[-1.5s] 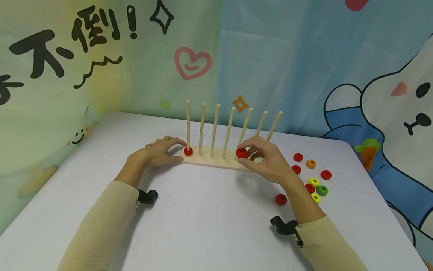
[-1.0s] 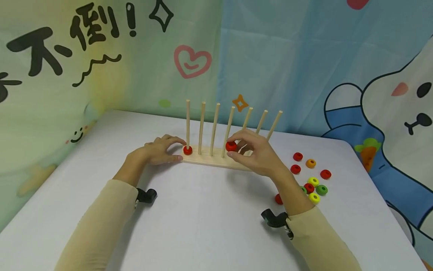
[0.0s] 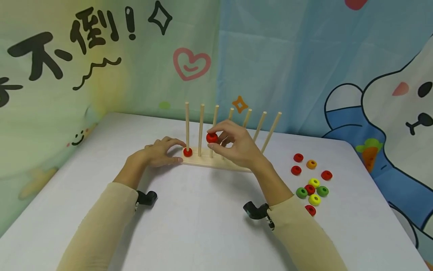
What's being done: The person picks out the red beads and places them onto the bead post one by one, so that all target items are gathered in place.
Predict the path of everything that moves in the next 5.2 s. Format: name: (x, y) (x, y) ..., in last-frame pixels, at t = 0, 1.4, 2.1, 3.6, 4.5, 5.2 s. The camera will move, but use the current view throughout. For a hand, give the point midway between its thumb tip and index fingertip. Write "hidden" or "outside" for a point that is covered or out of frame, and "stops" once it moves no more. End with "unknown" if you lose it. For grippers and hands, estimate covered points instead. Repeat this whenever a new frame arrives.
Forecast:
red wooden bead: (212, 138) (191, 112) (188, 102) (188, 149) stops
right hand: (214, 140) (195, 114) (190, 104) (190, 125) (205, 147) (217, 154)

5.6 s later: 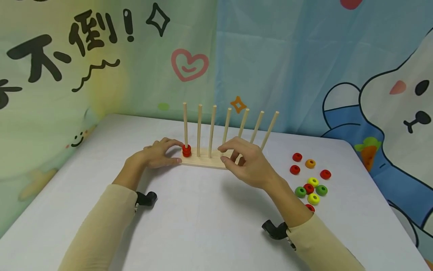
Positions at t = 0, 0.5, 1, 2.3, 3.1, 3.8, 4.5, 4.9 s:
right hand: (226, 156) (240, 159) (254, 165) (272, 180) (278, 188) (279, 195) stops

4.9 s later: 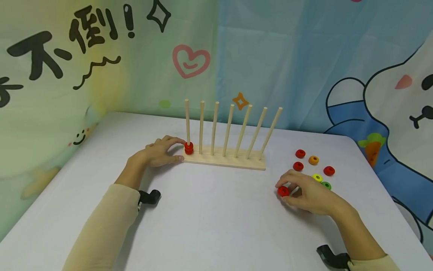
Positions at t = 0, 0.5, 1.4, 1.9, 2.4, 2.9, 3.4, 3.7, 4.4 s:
red wooden bead: (283, 192) (280, 188) (270, 179) (267, 172) (260, 168) (255, 163) (247, 158) (245, 158) (233, 155)
right hand: (283, 193) (280, 189) (270, 180) (266, 173) (260, 168) (255, 164) (248, 160) (245, 159) (234, 157)

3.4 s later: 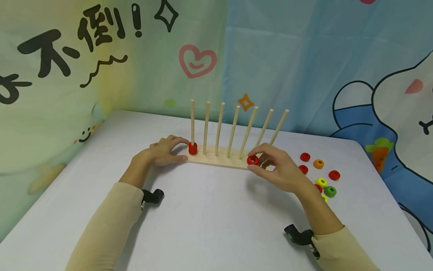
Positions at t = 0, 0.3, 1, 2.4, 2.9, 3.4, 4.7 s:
red wooden bead: (252, 160) (250, 160) (238, 156) (217, 146) (209, 144) (202, 138) (193, 102)
right hand: (253, 162) (250, 161) (239, 159) (218, 149) (211, 147) (204, 141) (197, 104)

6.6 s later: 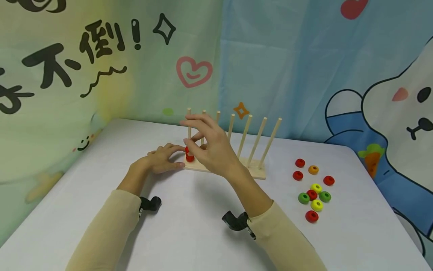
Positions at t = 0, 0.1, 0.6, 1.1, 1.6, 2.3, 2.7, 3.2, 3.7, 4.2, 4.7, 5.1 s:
right hand: (190, 133) (191, 137) (198, 154) (213, 159) (235, 167) (254, 171) (256, 173) (266, 176) (293, 179) (305, 185) (310, 204) (310, 212)

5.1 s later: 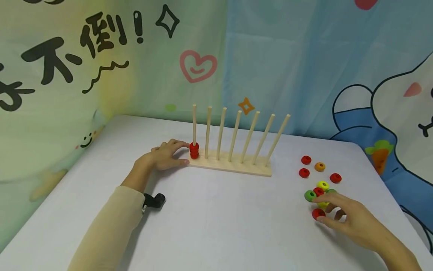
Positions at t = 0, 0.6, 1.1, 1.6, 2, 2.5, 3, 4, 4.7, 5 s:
red wooden bead: (318, 215) (318, 215) (318, 215) (313, 206) (307, 197) (297, 189) (290, 179) (273, 174) (263, 169) (258, 167)
right hand: (317, 211) (317, 216) (316, 216) (308, 205) (302, 196) (293, 190) (287, 180) (272, 174) (263, 170) (258, 167)

